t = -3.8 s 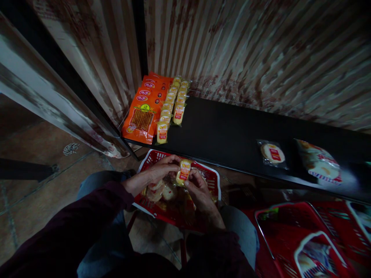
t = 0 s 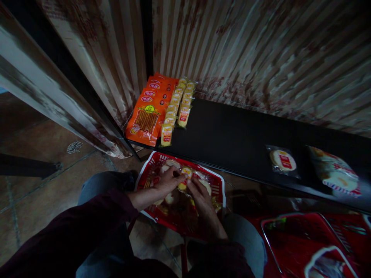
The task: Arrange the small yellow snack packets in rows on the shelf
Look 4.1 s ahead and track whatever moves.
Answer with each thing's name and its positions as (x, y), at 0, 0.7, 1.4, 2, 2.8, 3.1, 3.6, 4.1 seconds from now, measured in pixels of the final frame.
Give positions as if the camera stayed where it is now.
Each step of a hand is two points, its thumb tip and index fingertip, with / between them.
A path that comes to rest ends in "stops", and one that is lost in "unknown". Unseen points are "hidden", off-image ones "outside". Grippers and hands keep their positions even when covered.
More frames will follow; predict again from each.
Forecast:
small yellow snack packet with red label: (185, 178) (194, 172) (201, 134) (193, 128) (185, 124) (184, 123) stops
left hand: (186, 175)/(181, 176) (189, 167)/(187, 169) (191, 144)/(194, 138) (185, 153)/(192, 134) (188, 144)/(188, 129) stops
right hand: (188, 180)/(184, 178) (194, 177)/(191, 168) (196, 144)/(197, 136) (191, 136)/(190, 130) (186, 132)/(186, 125) (186, 132)/(186, 124) (184, 130)/(184, 125) (188, 128)/(187, 124)

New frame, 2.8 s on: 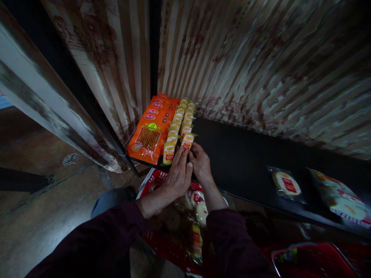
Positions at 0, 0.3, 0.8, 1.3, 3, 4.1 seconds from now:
right hand: (188, 151)/(187, 143) (188, 150)/(187, 142) (186, 149)/(185, 142) (190, 147)/(189, 142) (195, 127)/(188, 123) (201, 130)/(194, 126)

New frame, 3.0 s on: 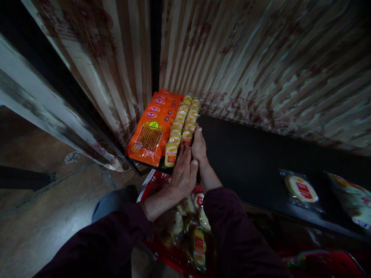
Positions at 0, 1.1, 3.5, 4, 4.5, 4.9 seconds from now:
right hand: (201, 127)/(193, 122) (207, 130)/(199, 125) (179, 204)/(177, 195) (173, 213)/(172, 202) (185, 199)/(178, 197) (186, 211)/(178, 206)

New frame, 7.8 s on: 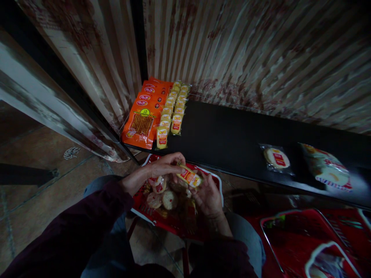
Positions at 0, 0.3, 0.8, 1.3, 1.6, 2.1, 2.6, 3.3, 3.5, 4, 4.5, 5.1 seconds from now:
small yellow snack packet with red label: (189, 176) (190, 176) (193, 176) (193, 175) (192, 174) (192, 173) (192, 174) (192, 174) (191, 172) (190, 171) (190, 167) (193, 164)
left hand: (188, 172)/(183, 166) (189, 182)/(180, 175) (193, 184)/(182, 177) (195, 180)/(183, 175) (194, 180)/(184, 175) (195, 184)/(192, 177) (193, 177)/(195, 177) (191, 174)/(193, 173) (191, 174)/(191, 172) (195, 176)/(186, 174) (190, 173)/(185, 171) (184, 174)/(189, 169)
right hand: (208, 174)/(196, 171) (203, 176)/(202, 169) (199, 175)/(199, 171) (198, 176)/(196, 170) (198, 176)/(197, 172) (196, 178)/(198, 177) (201, 176)/(200, 171) (195, 177)/(198, 174) (196, 177)/(198, 173) (195, 177)/(195, 176) (195, 177)/(194, 169) (194, 174)/(195, 166)

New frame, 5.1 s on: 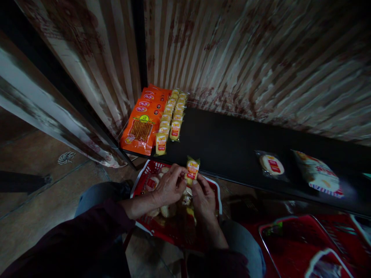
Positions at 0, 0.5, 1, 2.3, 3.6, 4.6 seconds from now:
small yellow snack packet with red label: (192, 171) (194, 168) (191, 158) (181, 141) (176, 136) (177, 136)
left hand: (183, 181)/(188, 176) (184, 180)/(188, 174) (180, 169)/(182, 169) (175, 165)/(175, 147) (176, 165)/(177, 143) (176, 165)/(177, 144)
right hand: (192, 181)/(193, 173) (194, 177)/(195, 170) (190, 166)/(190, 159) (181, 147)/(182, 142) (177, 142)/(178, 137) (178, 141)/(181, 135)

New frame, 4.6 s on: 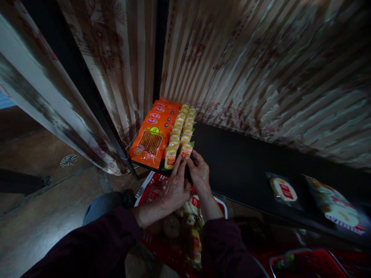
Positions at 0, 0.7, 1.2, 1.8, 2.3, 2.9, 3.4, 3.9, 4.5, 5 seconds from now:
left hand: (184, 182)/(187, 159) (176, 177)/(180, 165) (175, 168)/(174, 150) (179, 150)/(170, 133) (181, 150)/(175, 134) (183, 143)/(179, 130) (184, 142)/(181, 131) (184, 142)/(180, 130) (182, 144)/(178, 131) (182, 144)/(178, 130)
right hand: (187, 157)/(189, 149) (185, 156)/(188, 150) (186, 155)/(189, 150) (188, 147)/(192, 141) (188, 141)/(196, 135) (188, 139)/(194, 132) (191, 140)/(193, 133) (189, 139)/(194, 134) (207, 137)/(200, 132) (203, 129)/(195, 124)

